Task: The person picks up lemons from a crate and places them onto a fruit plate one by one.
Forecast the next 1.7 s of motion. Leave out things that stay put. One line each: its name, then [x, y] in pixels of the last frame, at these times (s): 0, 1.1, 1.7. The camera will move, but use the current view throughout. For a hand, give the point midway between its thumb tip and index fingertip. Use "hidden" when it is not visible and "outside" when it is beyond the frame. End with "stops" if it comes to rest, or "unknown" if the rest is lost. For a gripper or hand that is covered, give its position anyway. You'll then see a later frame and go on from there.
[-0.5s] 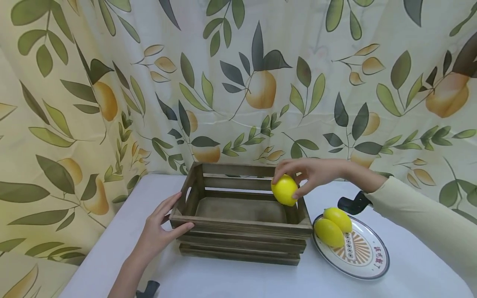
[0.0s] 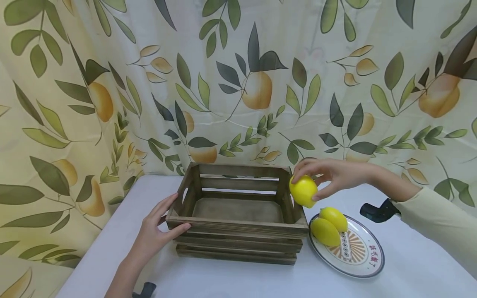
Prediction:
yellow lemon: [303, 190] [352, 235] [356, 248]
right hand: [311, 191] [358, 231] [362, 241]

